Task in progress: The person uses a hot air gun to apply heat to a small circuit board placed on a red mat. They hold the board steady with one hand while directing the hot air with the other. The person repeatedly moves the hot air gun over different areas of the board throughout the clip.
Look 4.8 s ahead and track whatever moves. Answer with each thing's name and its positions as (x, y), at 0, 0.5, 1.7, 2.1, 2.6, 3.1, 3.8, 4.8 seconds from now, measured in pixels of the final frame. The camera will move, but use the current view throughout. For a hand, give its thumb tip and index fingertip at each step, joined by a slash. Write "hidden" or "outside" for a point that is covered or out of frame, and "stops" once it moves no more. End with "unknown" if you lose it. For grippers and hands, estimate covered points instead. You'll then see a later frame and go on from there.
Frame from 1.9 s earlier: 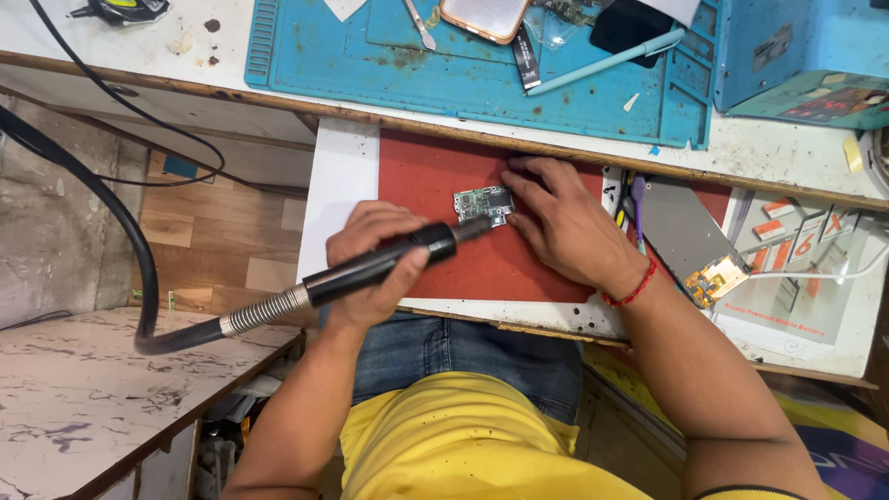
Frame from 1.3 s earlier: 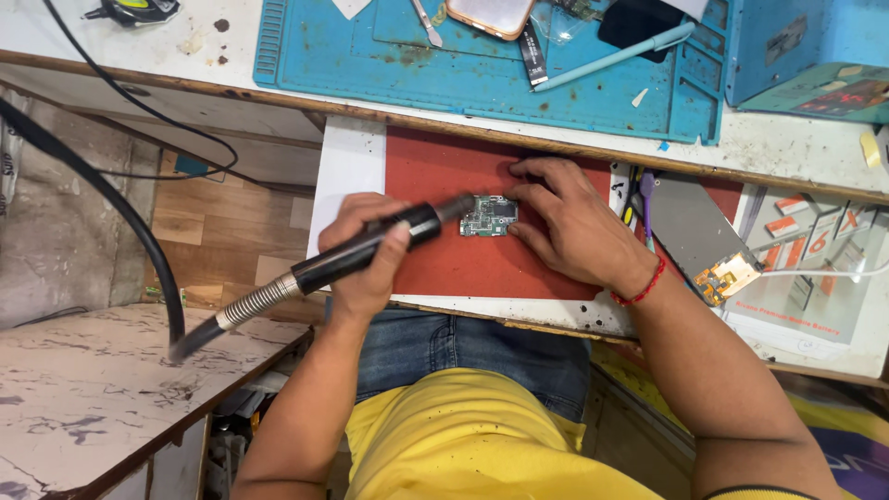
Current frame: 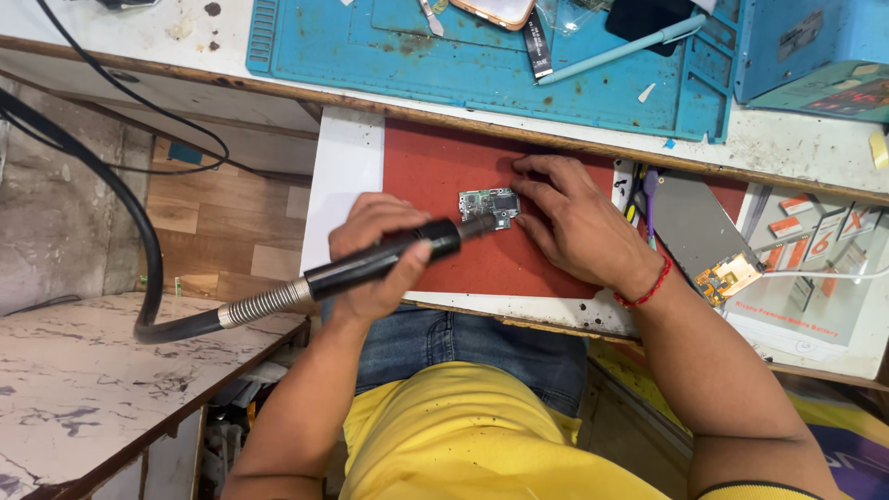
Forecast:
black hot air gun: (382, 260) (382, 252) (379, 263) (352, 238) (355, 236) (368, 252) (358, 253) (352, 249)
left hand: (428, 245)/(423, 223) (433, 242)/(421, 212) (428, 249)/(420, 226) (389, 209)/(384, 191) (393, 211)/(386, 191) (411, 235)/(407, 215) (394, 227)/(395, 211) (389, 221)/(388, 204)

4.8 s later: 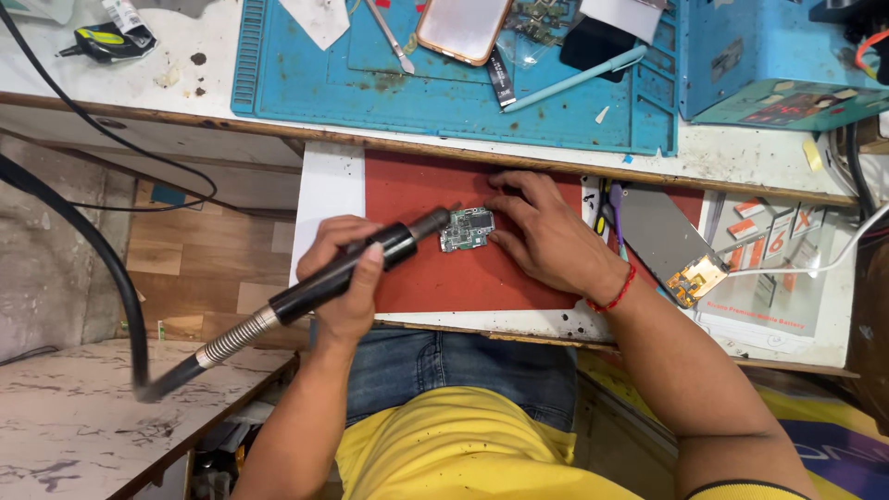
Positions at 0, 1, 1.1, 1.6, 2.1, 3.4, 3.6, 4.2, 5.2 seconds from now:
black hot air gun: (343, 275) (359, 272) (367, 279) (372, 293) (366, 285) (364, 278) (359, 278) (365, 293) (354, 286)
left hand: (377, 246)/(375, 230) (398, 247)/(388, 231) (412, 260)/(402, 244) (416, 275)/(410, 258) (406, 261)/(398, 247) (409, 257)/(401, 238) (401, 256)/(393, 238) (412, 278)/(404, 256) (397, 259)/(389, 245)

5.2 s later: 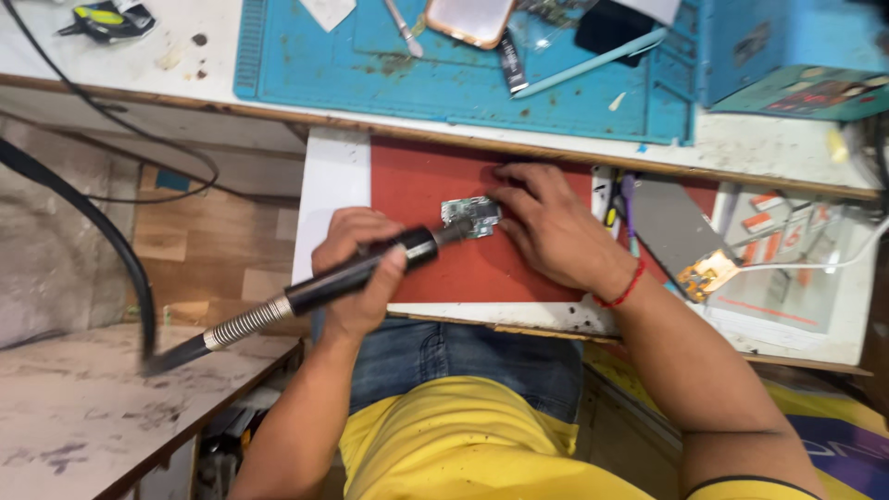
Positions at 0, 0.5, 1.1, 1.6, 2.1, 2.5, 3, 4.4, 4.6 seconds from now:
black hot air gun: (361, 272) (360, 269) (382, 280) (384, 274) (376, 278) (374, 281) (380, 281) (369, 277) (371, 277)
left hand: (405, 246)/(397, 231) (406, 245)/(398, 230) (430, 268)/(419, 243) (431, 259)/(418, 237) (421, 259)/(413, 241) (418, 263)/(413, 246) (426, 268)/(418, 246) (413, 254)/(405, 239) (418, 254)/(410, 239)

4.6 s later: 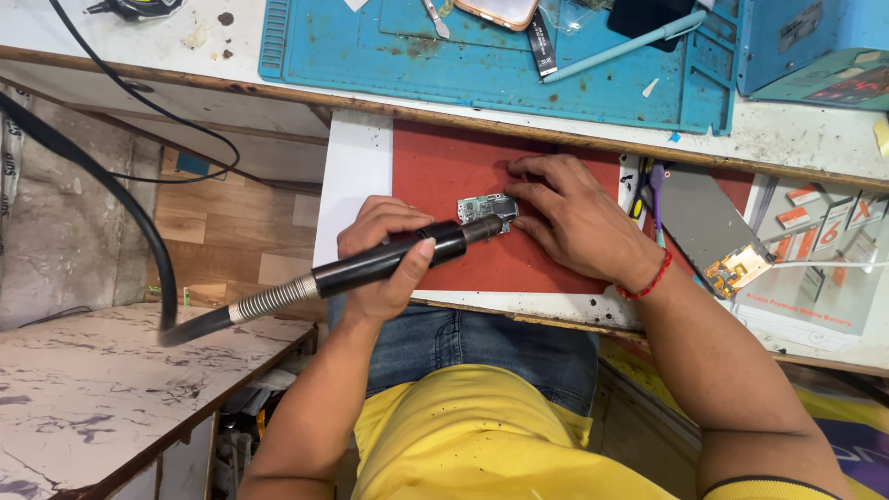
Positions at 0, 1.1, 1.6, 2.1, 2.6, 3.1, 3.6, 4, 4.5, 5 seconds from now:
black hot air gun: (388, 261) (393, 248) (346, 249) (333, 247) (330, 243) (333, 234) (342, 245) stops
left hand: (435, 239)/(427, 224) (429, 228)/(425, 215) (385, 220)/(383, 209) (377, 226)/(374, 215) (379, 219)/(379, 213) (379, 213)/(375, 200) (383, 221)/(377, 207) stops
right hand: (519, 225)/(508, 189) (610, 425)/(634, 431) (532, 218)/(517, 177) (521, 220)/(514, 180) (513, 216)/(511, 179) stops

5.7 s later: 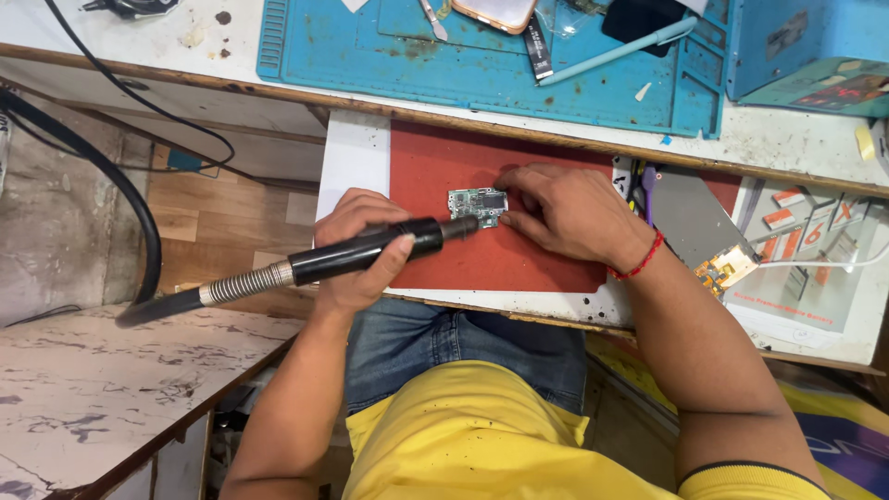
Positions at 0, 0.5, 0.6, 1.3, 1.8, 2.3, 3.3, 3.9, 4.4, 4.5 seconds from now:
black hot air gun: (365, 253) (359, 260) (351, 245) (374, 252) (370, 256) (377, 254) (371, 245) (355, 235) (365, 241) (350, 240)
left hand: (409, 232)/(401, 217) (409, 233)/(401, 215) (404, 221)/(393, 202) (418, 244)/(412, 222) (413, 237)/(406, 218) (425, 242)/(418, 220) (410, 225)/(400, 207) (393, 219)/(386, 206) (403, 223)/(396, 207) (389, 217)/(385, 202)
right hand: (508, 220)/(501, 182) (507, 220)/(502, 183) (506, 221)/(500, 184) (516, 226)/(509, 188) (525, 205)/(525, 172) (544, 209)/(576, 136) (514, 217)/(499, 180) (507, 218)/(501, 177) (524, 198)/(507, 172) (520, 213)/(501, 177)

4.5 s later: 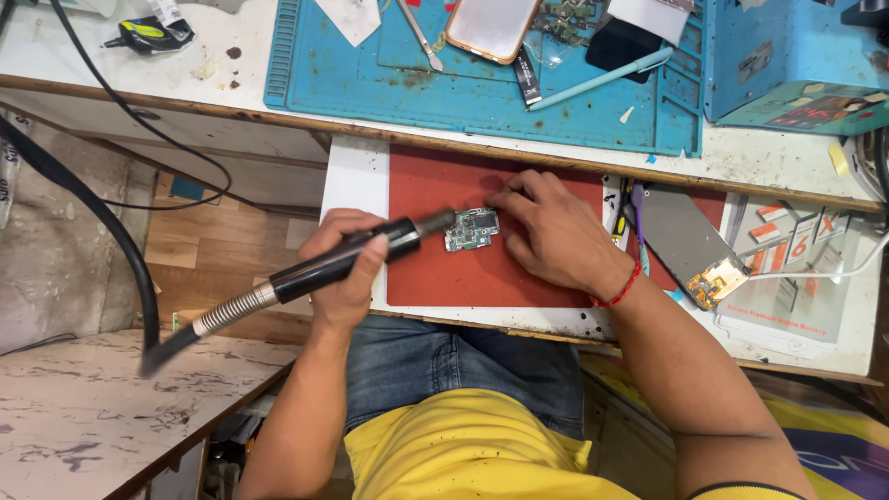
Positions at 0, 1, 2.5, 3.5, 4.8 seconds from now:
black hot air gun: (344, 262) (343, 258) (350, 262) (350, 265) (365, 275)
left hand: (383, 239)/(379, 225) (385, 240)/(377, 226) (398, 247)/(391, 233) (397, 248)/(392, 238) (399, 250)/(395, 240)
right hand: (510, 234)/(491, 200) (495, 237)/(487, 203) stops

